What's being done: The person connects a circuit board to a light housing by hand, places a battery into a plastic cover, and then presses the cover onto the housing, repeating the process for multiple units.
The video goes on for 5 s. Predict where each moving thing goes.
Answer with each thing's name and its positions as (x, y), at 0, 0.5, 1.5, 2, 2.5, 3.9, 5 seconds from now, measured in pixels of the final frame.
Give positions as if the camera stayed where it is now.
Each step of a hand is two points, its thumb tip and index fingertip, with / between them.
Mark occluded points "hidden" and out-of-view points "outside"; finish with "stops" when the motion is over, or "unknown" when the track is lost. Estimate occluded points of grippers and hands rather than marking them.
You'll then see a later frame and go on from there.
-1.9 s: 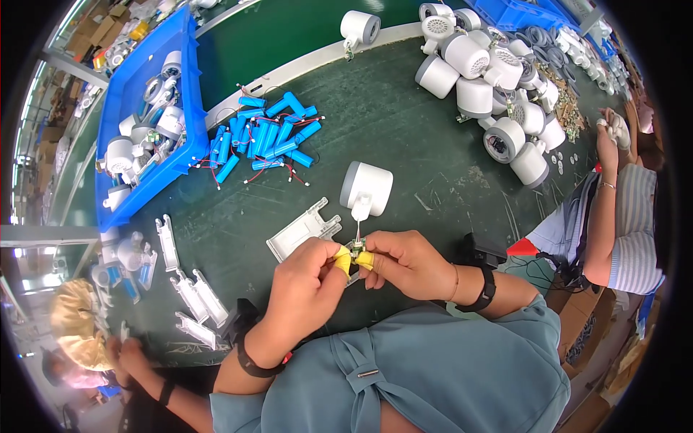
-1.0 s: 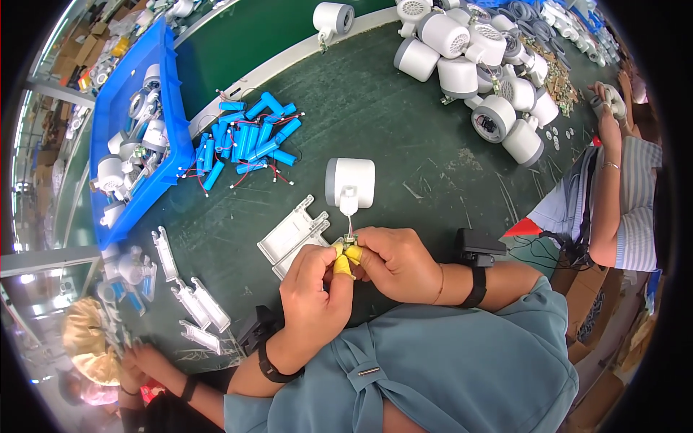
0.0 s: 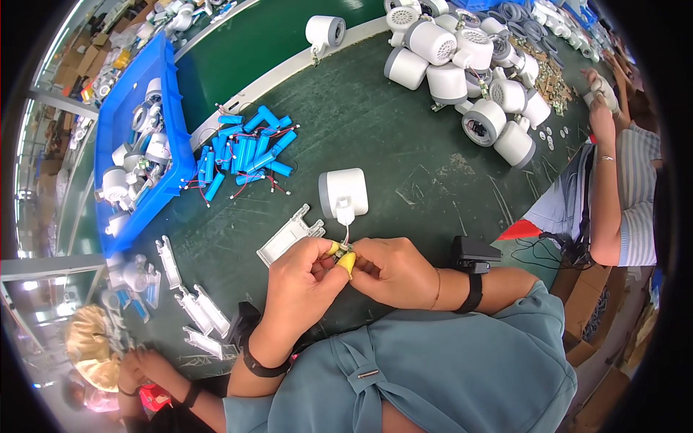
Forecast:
white and grey housing with wired circuit board: (343, 194) (343, 205) (343, 205) (338, 208) (386, 229) hidden hidden
white and grey housing with wired circuit board: (325, 30) (325, 30) (325, 30) (325, 30) (325, 30) (325, 30) (328, 115)
white plastic cover: hidden hidden (310, 295) (323, 289) (325, 294) hidden hidden
left hand: (339, 265)/(332, 250) (339, 310)/(343, 264) (310, 320)/(284, 296) (307, 318)/(284, 294) (306, 319)/(286, 296) (134, 317)/(128, 311) (288, 140)/(283, 101)
right hand: (351, 272)/(354, 262) (363, 303)/(354, 293) (342, 292)/(322, 285) (346, 240)/(330, 189) (394, 252)/(377, 200) (372, 207)/(361, 197) (352, 159)/(356, 151)

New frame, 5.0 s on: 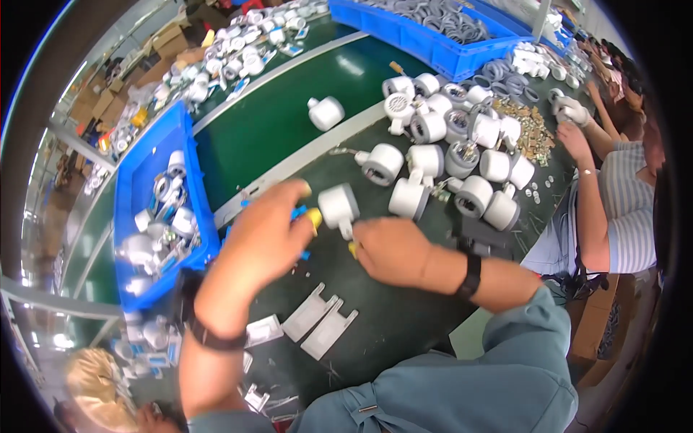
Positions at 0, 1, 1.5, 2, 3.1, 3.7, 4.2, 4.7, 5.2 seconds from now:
white and grey housing with wired circuit board: (338, 206) (347, 233) (345, 239) (351, 257) (359, 277) stops
blue battery with wires: hidden hidden hidden (329, 370) hidden hidden hidden hidden (340, 356)
left hand: (307, 233)/(301, 197) (268, 257)/(268, 245) (274, 270)/(282, 260) (307, 353)/(316, 339) (361, 343)/(361, 338) (372, 343)/(368, 329) (368, 341)/(364, 330) (349, 345)/(346, 337) (335, 372)/(326, 340)
right hand: (360, 244)/(363, 236) (370, 298)/(377, 294) (367, 299)/(362, 301) (379, 316)/(369, 319) (388, 336)/(380, 335) (382, 335)/(382, 327) (376, 340)/(378, 327) (359, 351)/(370, 339) (383, 347)/(373, 325)

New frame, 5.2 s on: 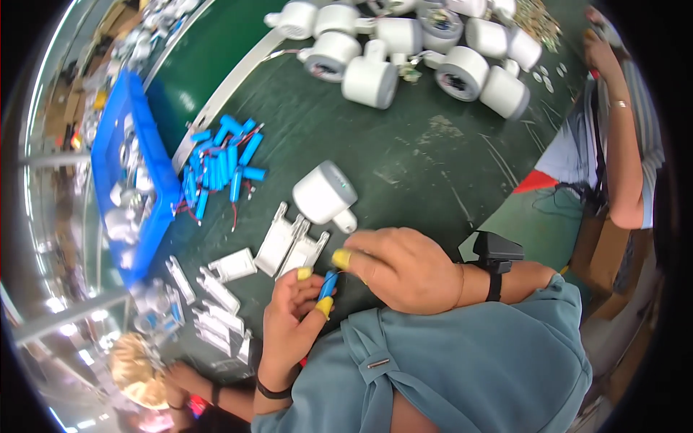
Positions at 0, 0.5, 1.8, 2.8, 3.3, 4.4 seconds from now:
white and grey housing with wired circuit board: (324, 193) (324, 193) (323, 229) (141, 329) (159, 344) (159, 344)
white and grey housing with wired circuit board: (330, 56) (330, 56) (330, 56) (330, 56) hidden (340, 140)
blue battery with wires: (328, 286) (301, 273) (287, 278) (165, 319) hidden hidden
white plastic cover: (302, 253) (298, 262) (286, 280) (163, 319) hidden hidden
left hand: (323, 306)/(308, 269) (304, 295)/(286, 281) (360, 259)/(304, 206) (164, 321)/(148, 321) (250, 231)/(260, 212) (249, 224)/(257, 211)
right hand: (369, 275)/(349, 249) (333, 265)/(312, 261) (348, 226)/(325, 180) (333, 228)/(313, 219) (292, 79)/(285, 58) (378, 209)/(367, 205)

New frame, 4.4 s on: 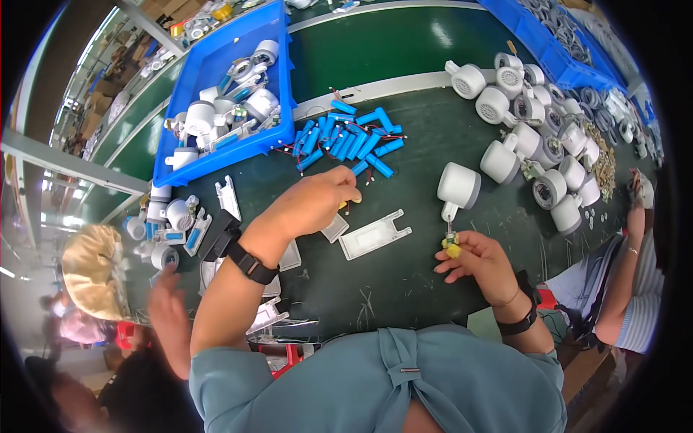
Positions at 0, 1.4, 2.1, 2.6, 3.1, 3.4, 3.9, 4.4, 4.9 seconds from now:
white and grey housing with wired circuit board: (459, 185) (442, 221) (441, 219) (439, 219) (436, 222) (434, 222) (444, 222) stops
white plastic cover: (371, 236) (371, 236) (371, 236) (371, 236) (371, 236) (371, 236) (369, 234) (365, 268) (352, 284)
left hand: (339, 203)/(356, 197) (394, 287)/(400, 279) (403, 294)/(407, 280) (404, 290)/(405, 277) (386, 285)/(392, 279) (384, 284)/(389, 276) (343, 278)/(348, 257) (337, 295)/(338, 273) (345, 301)/(339, 265)
right hand: (456, 249)/(446, 243) (422, 290)/(411, 289) (420, 288)/(419, 288) (413, 292)/(413, 284) (396, 295)/(408, 291) (398, 295)/(406, 291) (408, 309)/(412, 295) (387, 296)/(382, 282) (377, 291)/(368, 277)

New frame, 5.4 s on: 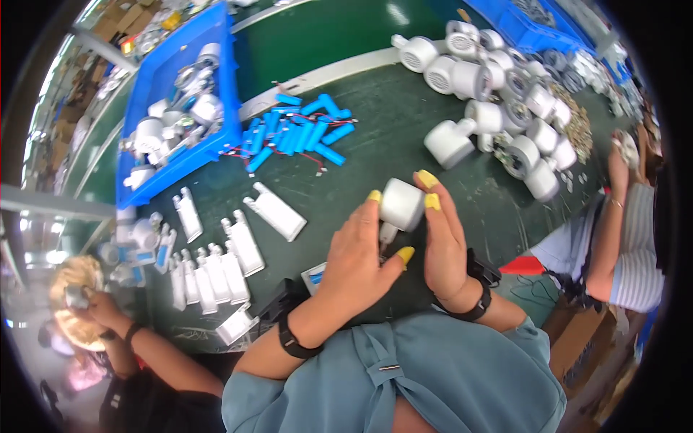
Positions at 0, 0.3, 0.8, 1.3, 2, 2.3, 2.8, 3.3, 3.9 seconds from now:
white and grey housing with wired circuit board: (402, 205) (393, 223) (133, 264) (141, 282) stops
white and grey housing with wired circuit board: (448, 144) (448, 144) (448, 144) (448, 144) (448, 144) (448, 144) (447, 149) (418, 190) (407, 179)
blue battery with wires: (317, 277) (227, 287) (148, 289) (153, 305) stops
white plastic cover: (315, 278) (225, 286) (147, 287) (149, 303) stops
white plastic cover: (277, 212) (277, 212) (277, 212) (277, 212) (321, 230) (357, 260) (375, 265) stops
white plastic cover: (244, 245) (244, 245) (244, 245) (263, 236) (296, 220) (336, 243) (315, 244) stops
left hand: (395, 252)/(369, 196) (362, 258)/(353, 216) (122, 281)/(120, 269) (263, 248)/(259, 219) (295, 261)/(300, 242) (318, 277)/(332, 259) (335, 216)/(344, 194) (318, 194)/(317, 175) (255, 171)/(258, 159)
right hand: (434, 203)/(421, 177) (436, 205)/(422, 180) (425, 211)/(407, 189) (403, 229)/(394, 208) (349, 250)/(333, 232) (375, 296)/(360, 278) (445, 168)/(454, 131) (431, 217)/(450, 175) (437, 205)/(421, 217)

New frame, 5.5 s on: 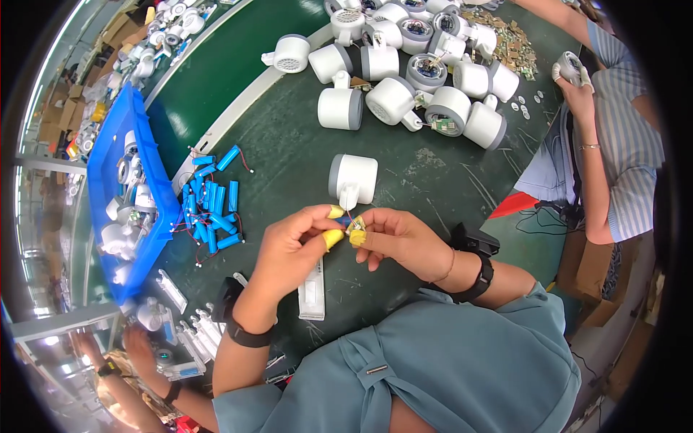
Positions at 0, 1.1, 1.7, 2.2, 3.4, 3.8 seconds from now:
left hand: (328, 236)/(334, 212) (323, 255)/(331, 235) (331, 255)/(333, 239) (329, 258)/(332, 244) (337, 253)/(340, 234) (338, 251)/(334, 234)
right hand: (358, 239)/(349, 237) (366, 241)/(350, 239) (360, 247)/(349, 257) (357, 252)/(354, 266) (350, 255)/(351, 252) (343, 261)/(352, 254)

